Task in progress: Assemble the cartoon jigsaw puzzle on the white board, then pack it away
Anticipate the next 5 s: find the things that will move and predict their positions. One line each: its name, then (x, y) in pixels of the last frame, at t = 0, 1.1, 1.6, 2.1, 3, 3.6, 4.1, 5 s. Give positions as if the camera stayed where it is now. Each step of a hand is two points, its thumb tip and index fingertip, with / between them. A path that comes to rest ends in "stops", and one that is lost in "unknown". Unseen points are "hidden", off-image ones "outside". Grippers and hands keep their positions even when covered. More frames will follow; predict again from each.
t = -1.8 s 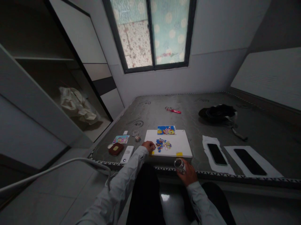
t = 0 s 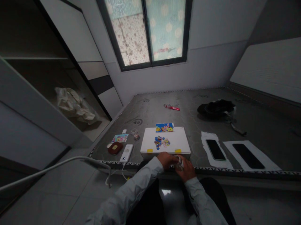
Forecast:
small clear puzzle bottle: (179, 162) (176, 160) (174, 160) (172, 160) stops
left hand: (174, 164)/(178, 163) (157, 141)/(156, 137) (157, 137)/(154, 136) unknown
right hand: (177, 166)/(177, 157) (175, 163)/(176, 154) (173, 163)/(174, 154) (172, 163)/(173, 154) (172, 164)/(172, 155) (171, 164)/(172, 155) (171, 164)/(171, 155) (169, 162)/(170, 153)

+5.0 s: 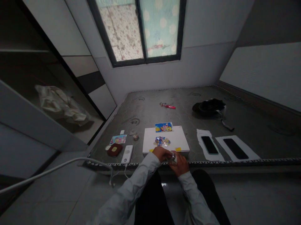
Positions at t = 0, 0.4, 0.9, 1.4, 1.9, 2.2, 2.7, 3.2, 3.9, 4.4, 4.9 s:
left hand: (169, 157)/(172, 155) (171, 159)/(172, 157) (155, 145)/(157, 140) (157, 144)/(159, 139) (155, 142)/(155, 140) (155, 142)/(155, 139) (154, 144)/(155, 140) (155, 142)/(155, 138) (156, 142)/(154, 141) unknown

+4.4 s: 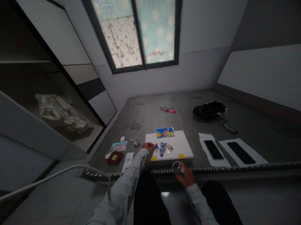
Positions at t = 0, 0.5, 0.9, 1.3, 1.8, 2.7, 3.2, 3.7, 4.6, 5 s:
small clear puzzle bottle: (178, 168) (173, 164) (169, 156) (170, 157) (171, 157) (173, 155) (172, 156) (172, 157) (172, 159) (172, 159)
right hand: (178, 172)/(178, 163) (173, 167)/(173, 158) (168, 160)/(170, 152) (168, 161)/(170, 151) (168, 160)/(171, 151) (171, 159)/(174, 150) (170, 159)/(173, 151) (171, 160)/(174, 152) stops

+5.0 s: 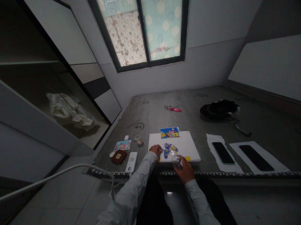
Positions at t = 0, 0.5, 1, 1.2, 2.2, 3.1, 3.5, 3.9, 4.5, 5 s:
left hand: (161, 152)/(161, 149) (159, 152)/(160, 151) (160, 151)/(161, 150) (169, 154)/(170, 153) (168, 157)/(166, 147) (167, 155)/(165, 148) (166, 154)/(165, 148) (166, 154)/(164, 149) (165, 155)/(163, 151) (163, 153)/(162, 151)

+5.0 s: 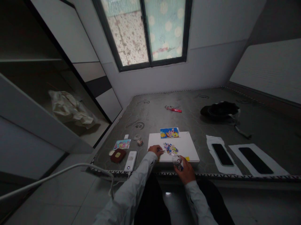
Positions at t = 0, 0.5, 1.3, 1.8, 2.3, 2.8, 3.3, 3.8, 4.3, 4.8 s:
left hand: (163, 153)/(162, 151) (160, 153)/(160, 151) (163, 155)/(161, 152) (162, 154)/(160, 151) (160, 149)/(160, 148) (174, 165)/(176, 161) (172, 164)/(177, 161) (164, 155)/(163, 151) (167, 154)/(167, 153) (167, 149)/(166, 146)

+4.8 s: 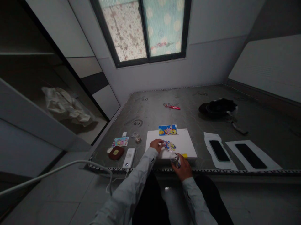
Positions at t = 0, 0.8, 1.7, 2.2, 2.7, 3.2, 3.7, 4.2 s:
left hand: (165, 146)/(164, 143) (164, 145)/(162, 142) (169, 150)/(166, 147) (173, 156)/(173, 154) (159, 146)/(158, 144) (163, 147)/(163, 145) (165, 143)/(166, 138) (164, 146)/(165, 142)

